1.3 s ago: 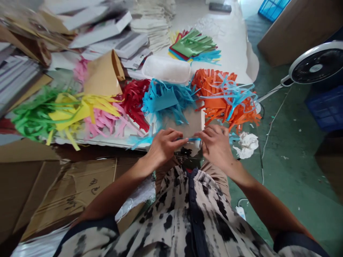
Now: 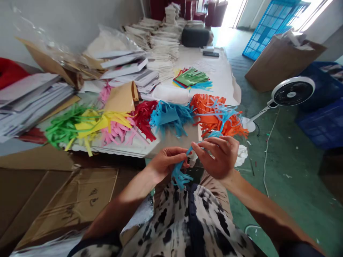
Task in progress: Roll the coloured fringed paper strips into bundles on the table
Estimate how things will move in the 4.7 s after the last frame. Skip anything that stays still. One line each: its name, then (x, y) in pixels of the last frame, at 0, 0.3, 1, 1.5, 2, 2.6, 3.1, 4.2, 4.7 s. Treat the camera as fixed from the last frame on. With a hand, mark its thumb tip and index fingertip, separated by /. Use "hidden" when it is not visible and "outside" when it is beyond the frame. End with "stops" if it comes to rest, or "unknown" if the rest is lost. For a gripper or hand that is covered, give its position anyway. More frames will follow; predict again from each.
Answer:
blue fringed paper strip: (183, 163) (188, 154) (171, 134) (171, 145) (161, 149) (159, 149) (166, 148) (193, 151) (196, 155)
left hand: (188, 156)/(189, 154) (195, 145)/(191, 145) (170, 102)/(166, 107) (178, 128)/(176, 131) (161, 130)/(160, 131) (157, 127)/(159, 130) (173, 134)/(174, 137) (204, 145)/(201, 148) (208, 149)/(207, 145)
right hand: (196, 146)/(193, 148) (197, 137)/(194, 139) (196, 144)/(191, 136) (177, 120)/(177, 126) (174, 98)/(174, 98) (166, 103)/(169, 107) (176, 131)/(178, 131) (205, 140)/(206, 142) (207, 145)/(205, 147)

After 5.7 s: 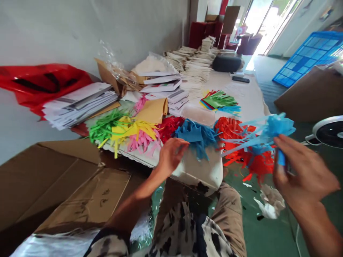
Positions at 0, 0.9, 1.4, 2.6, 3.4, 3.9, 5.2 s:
blue fringed paper strip: (271, 133) (251, 144) stops
red fringed paper strip: hidden (166, 131) (166, 128) (162, 131) (167, 130) (168, 129) (254, 74)
left hand: (187, 145)/(189, 144) (155, 128)/(159, 129) unknown
right hand: (276, 156)/(275, 140) (173, 130)/(171, 129) (165, 137)/(163, 132) (166, 115)/(162, 115) (178, 115)/(175, 116) (178, 113)/(175, 114) (284, 65)/(275, 67)

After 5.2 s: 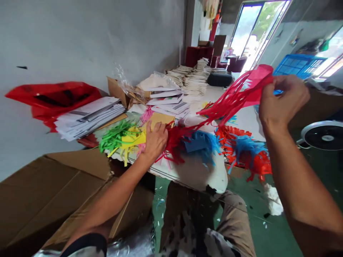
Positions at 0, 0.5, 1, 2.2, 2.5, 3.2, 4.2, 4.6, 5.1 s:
red fringed paper strip: (245, 91) (217, 139) (223, 164) (208, 178) (209, 180) (209, 178) stops
left hand: (164, 135)/(167, 134) (211, 140)/(207, 131) unknown
right hand: (266, 86)/(260, 87) (231, 142)/(229, 143) (237, 163)/(228, 157) (227, 178)/(224, 164) (225, 198)/(216, 188) (221, 179)/(223, 182) (222, 181)/(223, 184) (223, 182)/(224, 183) (222, 197)/(217, 185)

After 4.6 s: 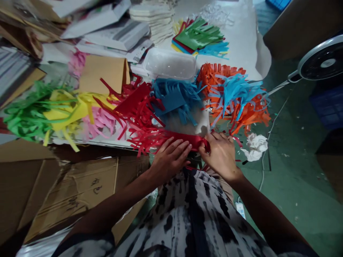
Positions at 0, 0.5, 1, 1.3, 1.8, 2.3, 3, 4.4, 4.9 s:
red fringed paper strip: (186, 141) (186, 141) (188, 145) (189, 149) (189, 148) (192, 146) (197, 147) (189, 145) (197, 145)
left hand: (190, 160)/(193, 148) (187, 161)/(195, 151) (181, 162)/(185, 154) (183, 159)/(190, 155) (179, 144)/(174, 146) (186, 153)/(194, 149) (189, 151)/(193, 150) (167, 147)/(174, 148) (195, 147)/(192, 146)
right hand: (203, 143)/(205, 143) (201, 159)/(195, 150) (205, 158)/(201, 153) (203, 160)/(196, 156) (202, 147)/(206, 150) (203, 150)/(197, 146) (210, 155)/(205, 151) (213, 154)/(206, 148) (209, 150)/(205, 148)

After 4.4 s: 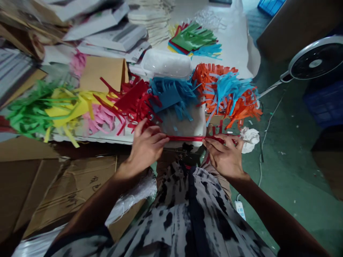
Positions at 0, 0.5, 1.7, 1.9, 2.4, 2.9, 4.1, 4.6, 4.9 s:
red fringed paper strip: (185, 138) (193, 139) (193, 137) (192, 138) (186, 150) hidden (189, 132) (161, 130) (160, 130)
left hand: (164, 141)/(171, 141) (191, 141)/(189, 141) (178, 138)/(188, 138) (180, 141)/(189, 138) (180, 156)/(184, 153) (190, 152)/(196, 147) (183, 94)/(177, 96) (170, 103)/(166, 106) (168, 98)/(167, 105)
right hand: (208, 146)/(202, 141) (204, 143)/(201, 141) (202, 137)/(205, 139) (202, 138)/(198, 134) (190, 154)/(188, 153) (197, 143)/(194, 145) (181, 113)/(177, 113) (182, 68)/(180, 71) (177, 69)/(178, 71)

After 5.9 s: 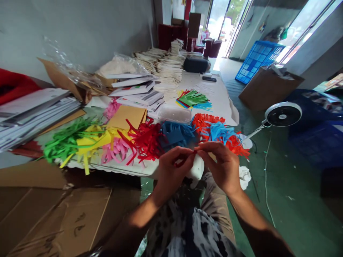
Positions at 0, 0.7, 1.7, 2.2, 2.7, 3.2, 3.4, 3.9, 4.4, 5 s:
red fringed paper strip: (183, 163) (186, 175) (180, 175) (174, 177) (174, 177) (174, 180) (179, 178) (185, 177) (186, 174) (193, 176)
left hand: (196, 155)/(194, 157) (199, 158)/(199, 160) (191, 147)/(189, 148) (182, 148)/(180, 149) (179, 149)/(179, 149) (181, 151)/(180, 153) (186, 154)/(185, 154) (194, 161)/(190, 161) (192, 161)/(186, 158) (196, 171)/(192, 182)
right hand: (199, 151)/(200, 147) (205, 155)/(205, 154) (199, 153)/(197, 152) (185, 119)/(185, 122) (185, 120)/(184, 118) (187, 144)/(187, 148) (190, 153)/(190, 156) (196, 160)/(194, 163) (195, 161)/(193, 162) (205, 167)/(208, 170)

